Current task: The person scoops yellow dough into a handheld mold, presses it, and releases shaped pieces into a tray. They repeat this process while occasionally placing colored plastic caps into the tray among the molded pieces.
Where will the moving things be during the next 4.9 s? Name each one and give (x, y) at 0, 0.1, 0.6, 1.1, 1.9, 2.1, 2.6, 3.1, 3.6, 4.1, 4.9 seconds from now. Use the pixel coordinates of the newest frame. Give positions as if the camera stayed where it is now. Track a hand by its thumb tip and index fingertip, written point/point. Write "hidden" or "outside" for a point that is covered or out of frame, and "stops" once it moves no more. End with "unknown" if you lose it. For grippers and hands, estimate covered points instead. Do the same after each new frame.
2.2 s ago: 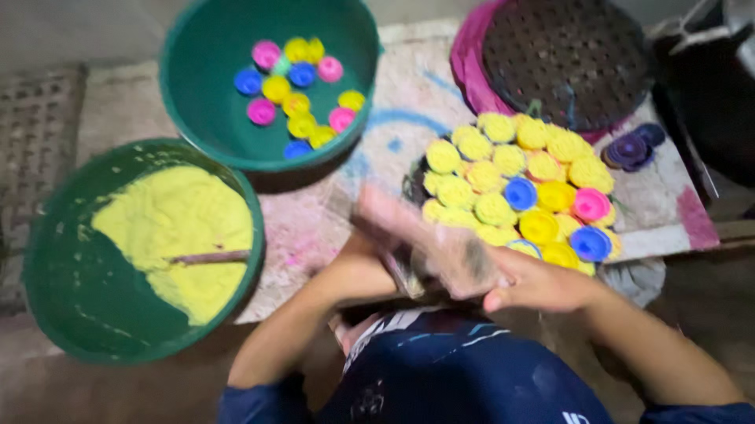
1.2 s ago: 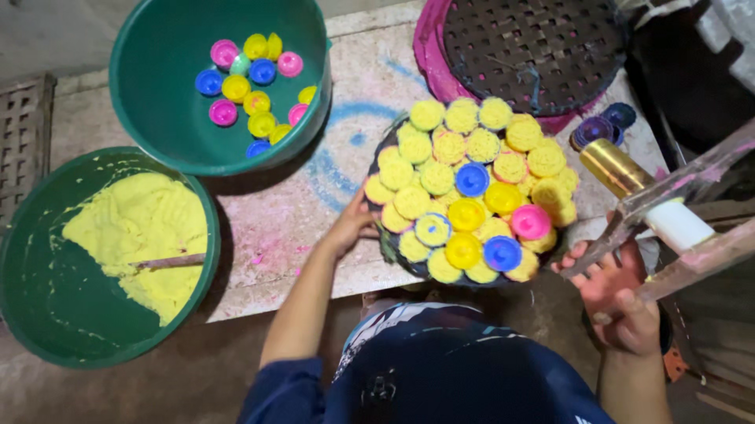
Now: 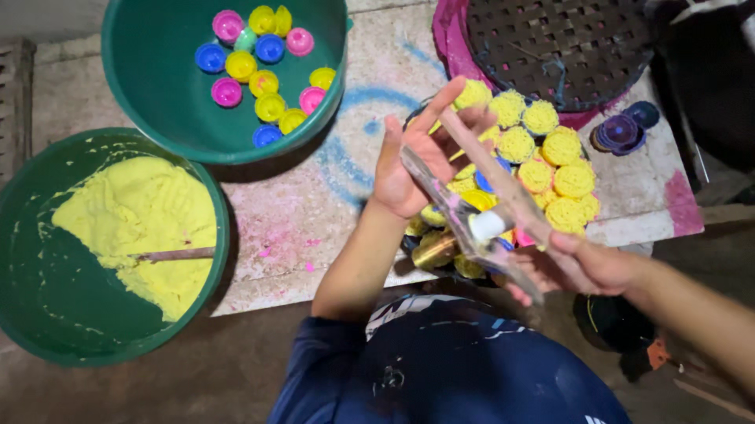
left hand: (388, 128)/(451, 97) (383, 119)/(444, 96) (358, 115)/(389, 121) (364, 100)/(393, 107) (425, 221)/(425, 182) (385, 122)/(443, 97) (404, 101)/(426, 118) (409, 97)/(426, 116) (415, 91)/(430, 108) (425, 72)/(443, 83) (428, 261)/(438, 220)
right hand: (551, 232)/(504, 253) (551, 214)/(512, 242) (510, 205)/(502, 251) (511, 192)/(512, 246) (573, 182)/(532, 202) (561, 194)/(524, 229) (539, 172)/(560, 230) (536, 171)/(556, 224) (540, 164)/(558, 212) (552, 158)/(559, 188) (523, 241)/(519, 221)

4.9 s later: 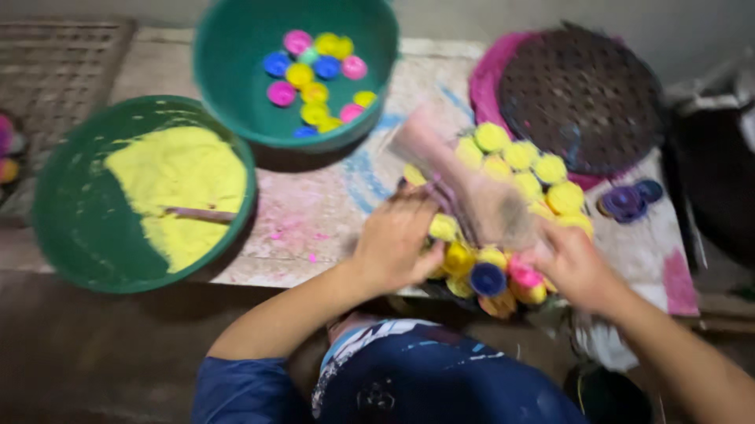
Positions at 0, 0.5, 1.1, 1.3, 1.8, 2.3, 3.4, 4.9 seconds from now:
wooden spatula: (201, 214) (201, 214) (201, 214) (196, 233) (237, 227) (197, 276) (213, 256) (100, 188)
left hand: (431, 251)/(447, 214) (223, 335)/(229, 302) outside (5, 272)/outside outside outside outside (22, 229)/outside
right hand: (522, 253)/(523, 240) (183, 387)/(236, 350) outside (123, 239)/(132, 219) (170, 219)/(179, 211) (138, 287)/(149, 266) (151, 271)/(158, 270) (57, 202)/(48, 196)

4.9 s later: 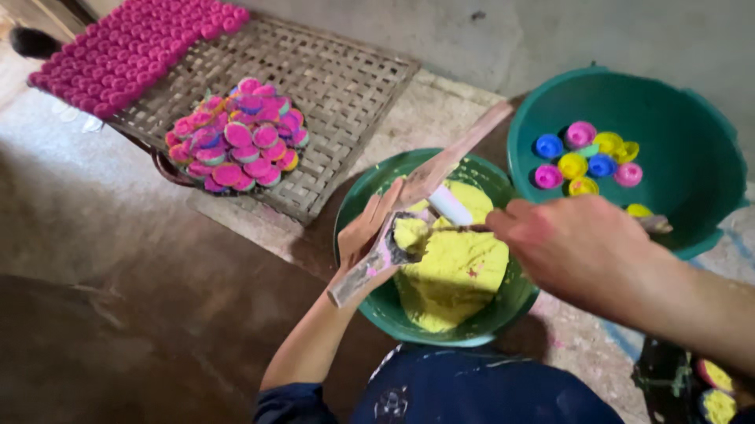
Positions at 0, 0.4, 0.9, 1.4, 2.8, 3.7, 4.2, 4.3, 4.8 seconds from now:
wooden spatula: (484, 228) (484, 232) (467, 236) (466, 273) (490, 250) stops
left hand: (416, 239)/(394, 187) (405, 231)/(391, 200) (417, 214)/(399, 171) (392, 203)/(381, 179) outside (693, 335)/(694, 300) outside outside outside
right hand: (530, 252)/(515, 241) (514, 253)/(484, 235) (472, 250)/(463, 230) (472, 280)/(457, 257) outside outside outside outside outside

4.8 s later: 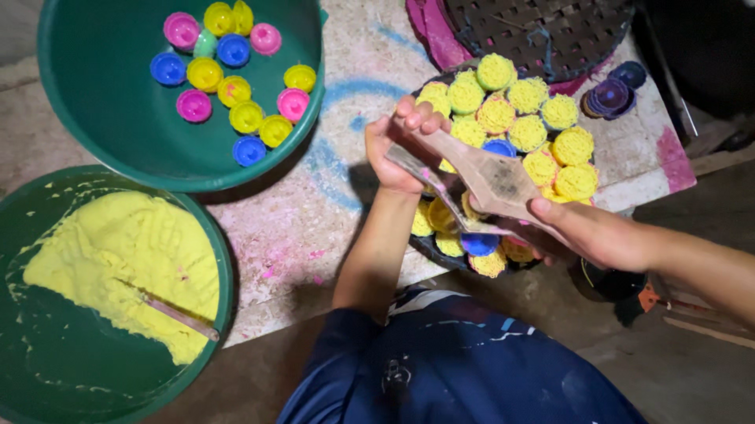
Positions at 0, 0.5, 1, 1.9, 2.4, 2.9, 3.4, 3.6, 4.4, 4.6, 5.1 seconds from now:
left hand: (382, 117)/(400, 114) (377, 113)/(396, 114) (394, 95)/(415, 99) (439, 198)/(439, 149) (423, 116)/(466, 128) (408, 116)/(436, 140) (406, 112)/(430, 134) (402, 110)/(424, 133) (434, 158)/(453, 156) (469, 219)/(463, 170) (544, 336)/(577, 298)
right hand: (535, 199)/(521, 246) (525, 206)/(528, 249) (536, 196)/(533, 240) (572, 197)/(558, 216) (571, 210)/(538, 242) (564, 201)/(550, 226) (556, 193)/(543, 209) (548, 196)/(549, 228) (578, 207)/(577, 234) (607, 194)/(593, 217) (584, 359)/(571, 294)

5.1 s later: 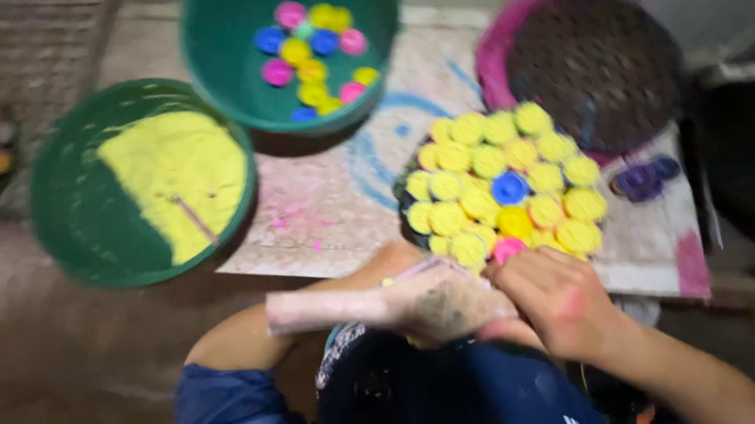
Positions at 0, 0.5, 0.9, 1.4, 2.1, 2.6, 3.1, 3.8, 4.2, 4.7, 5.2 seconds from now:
wooden spatula: (196, 219) (196, 219) (196, 219) (220, 214) (236, 251) (192, 217) (179, 227) (161, 219) (178, 243) (203, 231) (175, 221)
left hand: (462, 299)/(494, 266) (198, 392)/(221, 359) outside/(3, 357) (20, 291)/outside (3, 282)/outside (100, 268)/(64, 234) (80, 282)/(19, 229) (52, 261)/(42, 224) (9, 231)/outside outside (187, 278)/(204, 249)
right hand: (495, 339)/(504, 281) (227, 404)/(270, 352) (100, 234)/(82, 236) (181, 233)/(192, 224) (175, 266)/(171, 267) (76, 262)/(75, 256) (46, 272)/(38, 261) (50, 248)/(40, 241) (51, 274)/(14, 258) (101, 262)/(84, 246) (103, 189)/(119, 122)

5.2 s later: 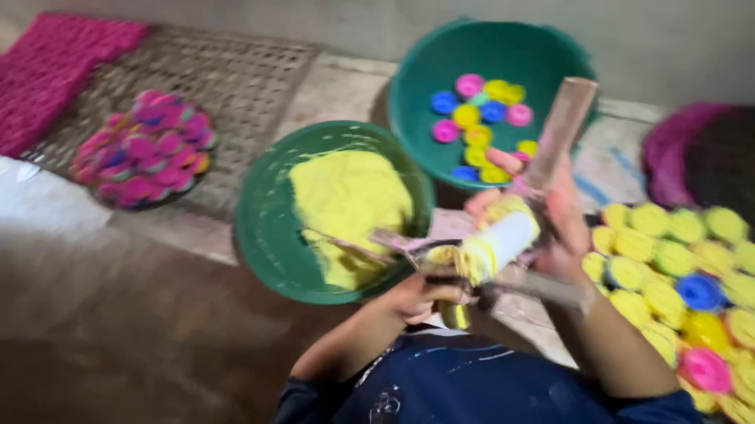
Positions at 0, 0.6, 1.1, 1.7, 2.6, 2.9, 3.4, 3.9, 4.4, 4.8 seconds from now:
left hand: (469, 294)/(482, 271) (712, 414)/(730, 390) (657, 289)/(623, 245) (601, 258)/(598, 231) (723, 168)/outside (683, 179)/(702, 192) (688, 173)/(706, 190) (700, 167)/(713, 186) (725, 158)/(742, 175) (681, 268)/(695, 248)
right hand: (567, 204)/(533, 149) outside outside outside outside outside outside outside outside outside

